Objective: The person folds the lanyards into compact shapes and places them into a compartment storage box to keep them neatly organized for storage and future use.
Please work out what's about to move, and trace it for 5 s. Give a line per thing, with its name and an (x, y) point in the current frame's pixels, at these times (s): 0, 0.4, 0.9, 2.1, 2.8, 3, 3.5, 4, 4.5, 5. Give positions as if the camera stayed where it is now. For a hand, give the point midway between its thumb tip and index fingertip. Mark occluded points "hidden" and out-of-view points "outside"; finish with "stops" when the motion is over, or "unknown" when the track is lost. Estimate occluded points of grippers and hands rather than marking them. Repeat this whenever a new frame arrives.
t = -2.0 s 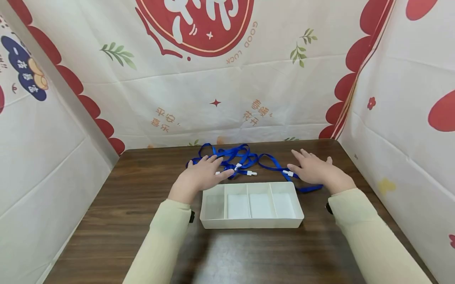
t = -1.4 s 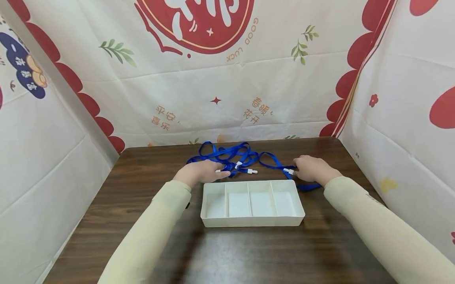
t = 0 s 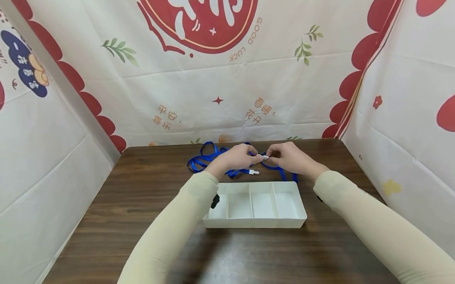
blue lanyard with white clip: (277, 167) (277, 170) (276, 168) (269, 134) (270, 134) (267, 134) (261, 142) (262, 141) (257, 143) (255, 144)
left hand: (267, 157) (266, 157) (265, 151) (272, 150) (274, 145) (264, 121) (266, 119) (259, 120) stops
right hand: (275, 160) (266, 157) (268, 156) (271, 106) (268, 108) (265, 112) (265, 115) (264, 117) (259, 120) (254, 126)

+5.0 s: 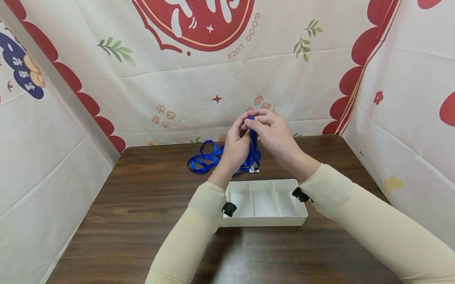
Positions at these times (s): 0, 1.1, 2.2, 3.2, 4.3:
left hand: (260, 118) (257, 124) (273, 140) (274, 143) (266, 140)
right hand: (252, 124) (254, 116) (259, 109) (256, 113) (254, 126)

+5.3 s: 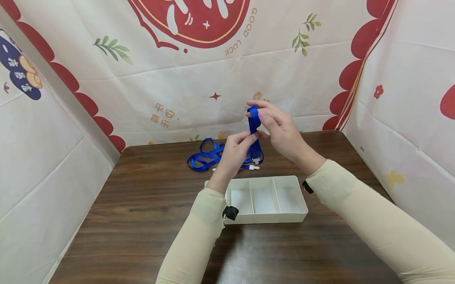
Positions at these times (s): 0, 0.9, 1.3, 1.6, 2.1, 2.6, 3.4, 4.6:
left hand: (268, 134) (265, 131) (267, 130) (265, 130) (263, 131) (257, 127) (257, 127) (264, 129)
right hand: (259, 114) (271, 145) (273, 154) (282, 149) (285, 149) (286, 155) (287, 162) (263, 162)

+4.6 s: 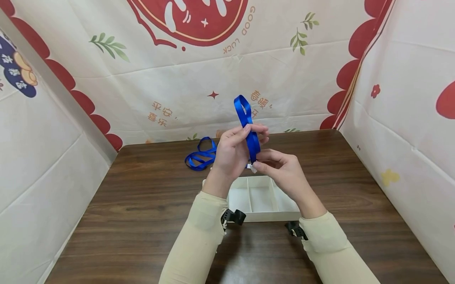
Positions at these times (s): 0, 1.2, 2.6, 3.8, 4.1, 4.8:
blue lanyard with white clip: (249, 131) (241, 132) (246, 130) (249, 133) (250, 134) (270, 145)
left hand: (262, 127) (242, 96) (254, 106) (256, 110) (258, 112) (267, 122)
right hand: (261, 161) (264, 172) (270, 171) (272, 172) (272, 172) (278, 149)

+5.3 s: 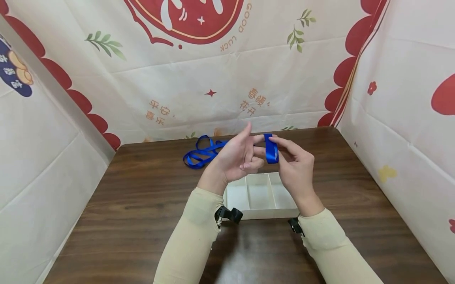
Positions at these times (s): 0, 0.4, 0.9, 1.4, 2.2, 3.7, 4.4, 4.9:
blue lanyard with white clip: (272, 149) (268, 145) (260, 142) (259, 141) (259, 140) (257, 138) (254, 138) (254, 141)
left hand: (269, 128) (271, 131) (266, 129) (264, 126) (263, 124) (258, 120) (263, 124) (261, 126)
right hand: (278, 142) (278, 148) (268, 153) (267, 153) (268, 154) (266, 152) (262, 157) (263, 160)

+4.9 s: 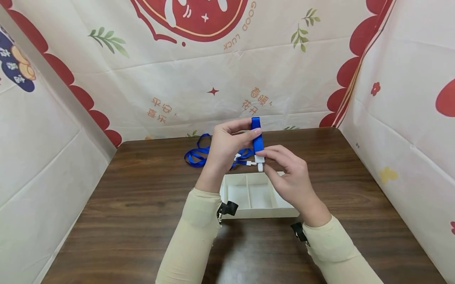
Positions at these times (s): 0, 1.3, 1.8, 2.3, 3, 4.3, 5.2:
blue lanyard with white clip: (257, 140) (269, 152) (269, 159) (270, 161) (289, 182) (287, 198) (286, 199)
left hand: (265, 125) (272, 149) (271, 155) (267, 161) (228, 188) stops
right hand: (266, 159) (276, 146) (274, 156) (277, 156) (293, 182) (296, 197) (286, 182)

